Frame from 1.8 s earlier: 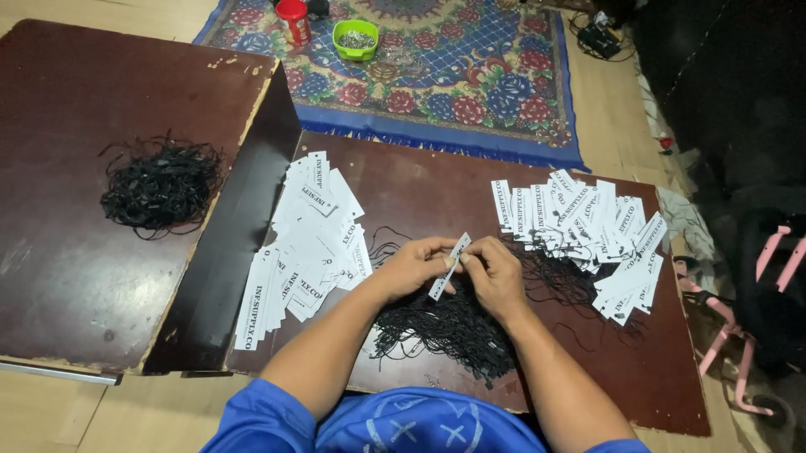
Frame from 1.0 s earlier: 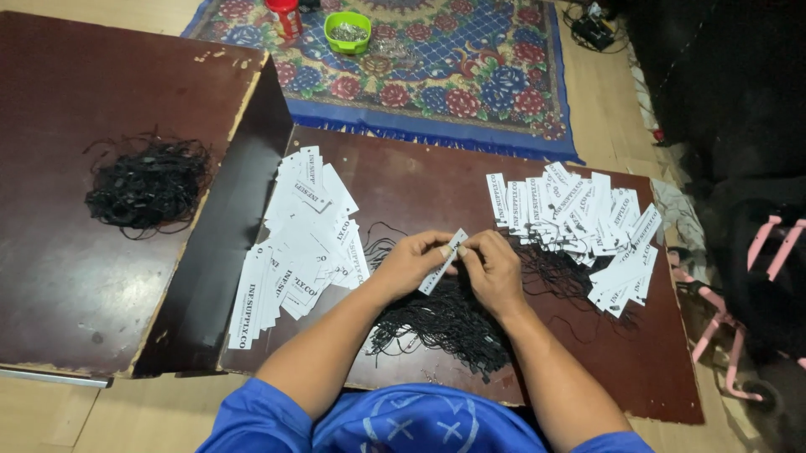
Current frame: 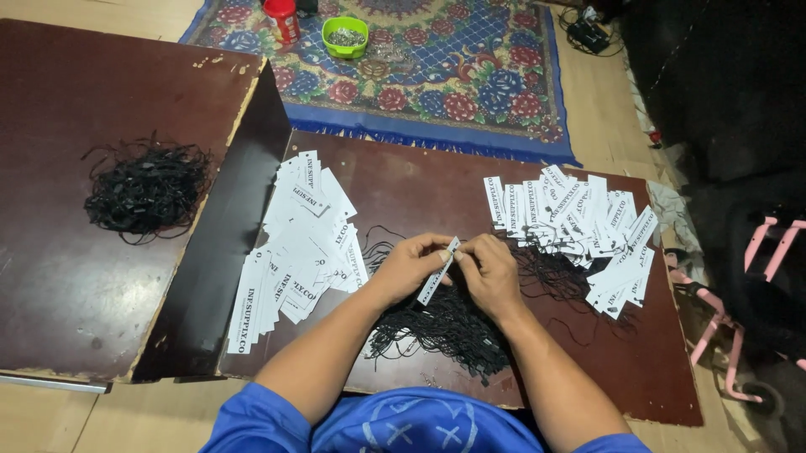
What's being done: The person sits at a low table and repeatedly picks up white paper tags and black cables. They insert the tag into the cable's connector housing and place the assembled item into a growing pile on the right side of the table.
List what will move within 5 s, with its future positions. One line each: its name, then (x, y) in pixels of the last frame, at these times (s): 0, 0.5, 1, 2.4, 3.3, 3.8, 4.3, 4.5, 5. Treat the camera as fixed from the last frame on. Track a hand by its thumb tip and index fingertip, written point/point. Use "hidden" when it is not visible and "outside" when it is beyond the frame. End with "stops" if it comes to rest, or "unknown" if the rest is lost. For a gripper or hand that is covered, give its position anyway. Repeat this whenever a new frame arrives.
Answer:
white paper tag: (440, 271) (440, 275) (439, 273) (436, 292) (444, 295) (438, 295) (432, 283) (432, 278) (459, 233)
left hand: (447, 257)/(456, 241) (451, 260)/(459, 245) (450, 260)/(459, 244) (443, 255)/(444, 259) (442, 253)/(444, 259) (440, 252)/(442, 258) (432, 244)/(436, 248) (425, 236)/(426, 239) (439, 258)/(445, 249)
right hand: (458, 252)/(458, 256) (465, 248)/(466, 252) (462, 250)/(462, 255) (449, 260)/(452, 265) (448, 261)/(444, 253) (443, 266)/(439, 254) (455, 259)/(456, 253) (459, 260)/(458, 258) (470, 248)/(471, 249)

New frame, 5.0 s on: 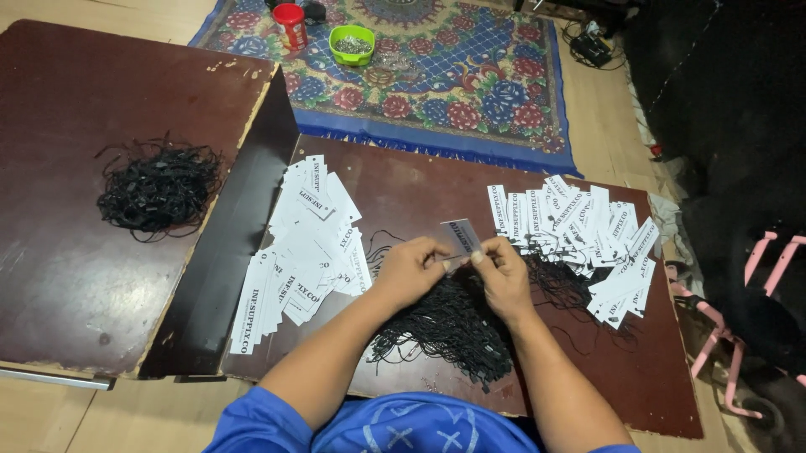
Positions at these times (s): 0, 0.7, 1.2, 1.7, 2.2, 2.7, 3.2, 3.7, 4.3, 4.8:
white paper tag: (463, 239) (463, 230) (500, 209) (540, 200) (561, 207) (568, 212) hidden hidden hidden hidden
black cord with connector: (455, 258) (449, 260) (518, 246) (560, 240) hidden hidden hidden hidden hidden hidden
black cord with connector: hidden hidden hidden hidden hidden (430, 261) (434, 261) (438, 260) (447, 248) (435, 234)
left hand: (443, 264)/(449, 255) (427, 240)/(424, 246) (440, 249)/(435, 256) (449, 275)/(443, 275) (450, 273)/(444, 273) (422, 241)/(420, 239) (424, 255)/(424, 250) (427, 258)/(428, 253) (429, 251)/(428, 252) (397, 216)/(392, 221)
right hand: (474, 254)/(475, 256) (473, 251)/(472, 253) (509, 237)/(509, 238) (553, 234)/(557, 229) (575, 238)/(577, 228) (571, 235)/(572, 228) (445, 269)/(447, 264) (448, 267)/(456, 266) (465, 254)/(467, 249) (478, 254)/(471, 251)

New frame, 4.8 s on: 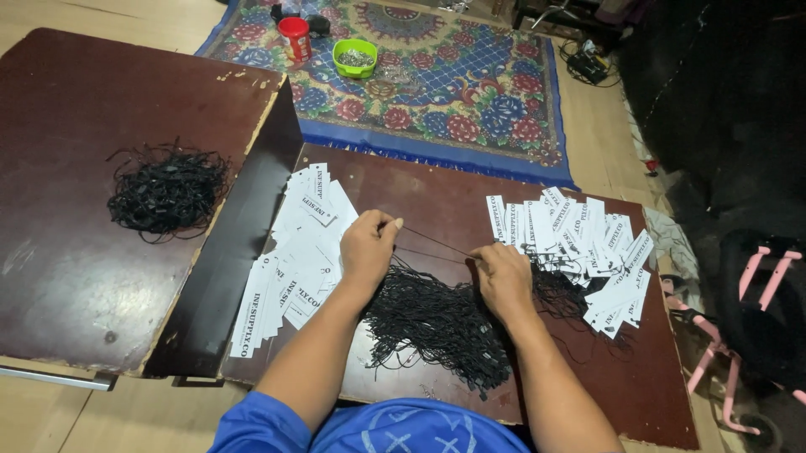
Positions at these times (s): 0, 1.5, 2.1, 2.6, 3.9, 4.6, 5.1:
black cord with connector: (436, 242) (444, 271) (443, 271) (448, 270) (456, 276) (456, 268) (448, 270)
left hand: (399, 224)/(393, 228) (439, 264)/(436, 268) (436, 259)/(434, 264) (437, 259)/(435, 264) (452, 279)/(451, 271) (447, 268)/(450, 267) (445, 278)/(448, 269)
right hand: (477, 262)/(471, 259) (453, 273)/(452, 271) (454, 271)/(449, 273) (460, 266)/(456, 273) (459, 268)/(458, 276) (467, 262)/(460, 258) (452, 274)/(454, 260)

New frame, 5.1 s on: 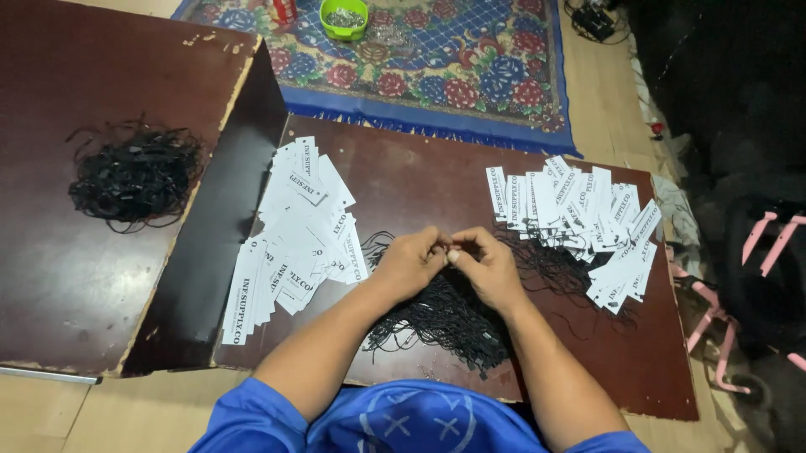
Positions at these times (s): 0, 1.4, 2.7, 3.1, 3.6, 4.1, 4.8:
white paper tag: hidden hidden (307, 168) (336, 180) (348, 196) (365, 223) (385, 236)
left hand: (444, 257)/(447, 248) (335, 202)/(314, 191) (288, 172)/(293, 174) (299, 175)/(300, 166) (337, 188)/(332, 186) (366, 184)/(372, 191) (376, 186)/(405, 205)

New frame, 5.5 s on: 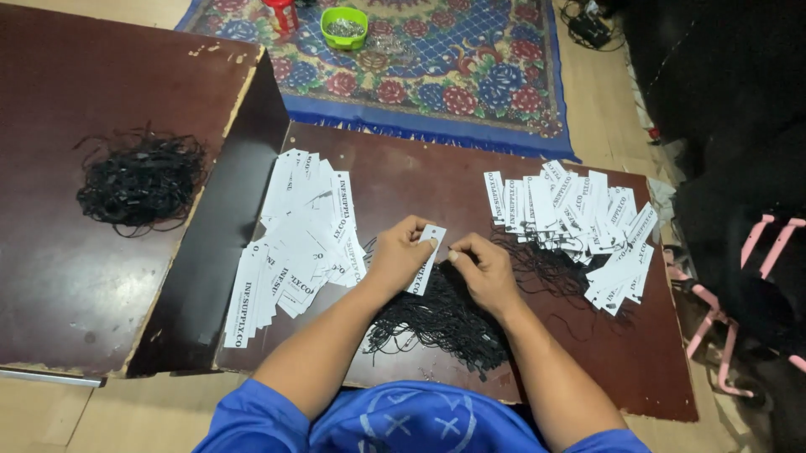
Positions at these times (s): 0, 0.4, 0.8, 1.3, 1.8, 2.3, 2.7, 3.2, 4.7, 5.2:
black cord with connector: (450, 250) (453, 248) (456, 249) (452, 250) (451, 248) (443, 252) (439, 252) (433, 234) (461, 247) (496, 228)
white paper tag: (426, 259) (438, 267) (440, 273) (430, 280) (432, 281) (424, 288) (423, 293) (427, 274) (472, 212) (524, 191)
left hand: (434, 244)/(438, 228) (443, 249)/(456, 235) (449, 257)/(457, 238) (443, 250)/(445, 251) (442, 246)/(441, 252) (434, 238)/(436, 247) (432, 238)/(434, 246) (417, 221)/(422, 226) (411, 215)/(403, 224) (451, 264)/(444, 268)
right hand: (451, 251)/(451, 255) (456, 247)/(453, 251) (458, 248)/(457, 252) (449, 256)/(451, 260) (453, 255)/(450, 246) (448, 262)/(445, 257) (442, 269)/(435, 265) (452, 258)/(447, 255) (468, 242)/(467, 242) (508, 222)/(511, 226)

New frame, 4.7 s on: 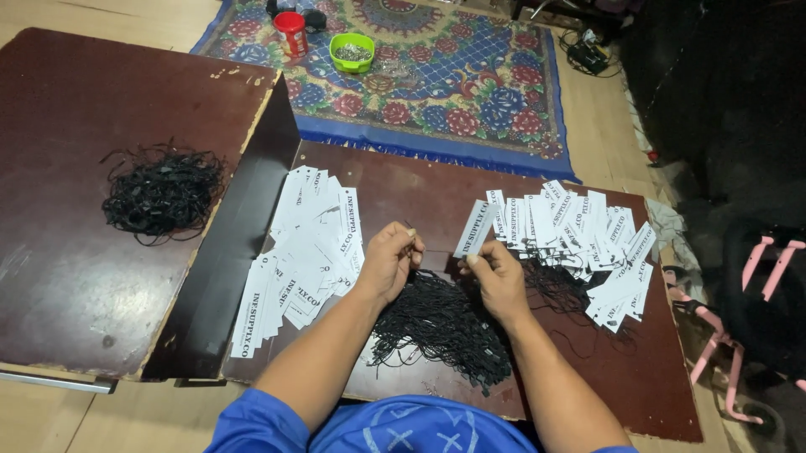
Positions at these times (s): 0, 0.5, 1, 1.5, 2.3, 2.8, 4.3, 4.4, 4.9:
black cord with connector: (463, 263) (497, 245) (545, 249) hidden hidden hidden hidden hidden hidden
white paper tag: (475, 229) (524, 210) (573, 206) (596, 216) hidden hidden hidden hidden hidden
black cord with connector: hidden hidden hidden (435, 271) (453, 269) (457, 267) (450, 248) (492, 255) (454, 274)
left hand: (415, 232)/(408, 240) (453, 279)/(447, 283) (463, 302)/(469, 300) (438, 260)/(441, 259) (437, 260)/(443, 257) (440, 264)/(443, 259) (411, 230)/(413, 234) (406, 228)/(408, 232) (453, 267)/(455, 267)
right hand: (470, 258)/(469, 258) (509, 240)/(512, 243) (563, 235)/(570, 230) (583, 246)/(585, 238) (473, 283)/(478, 280) (471, 283)/(481, 281) (496, 250)/(491, 245) (500, 248)/(494, 242) (456, 273)/(447, 260)

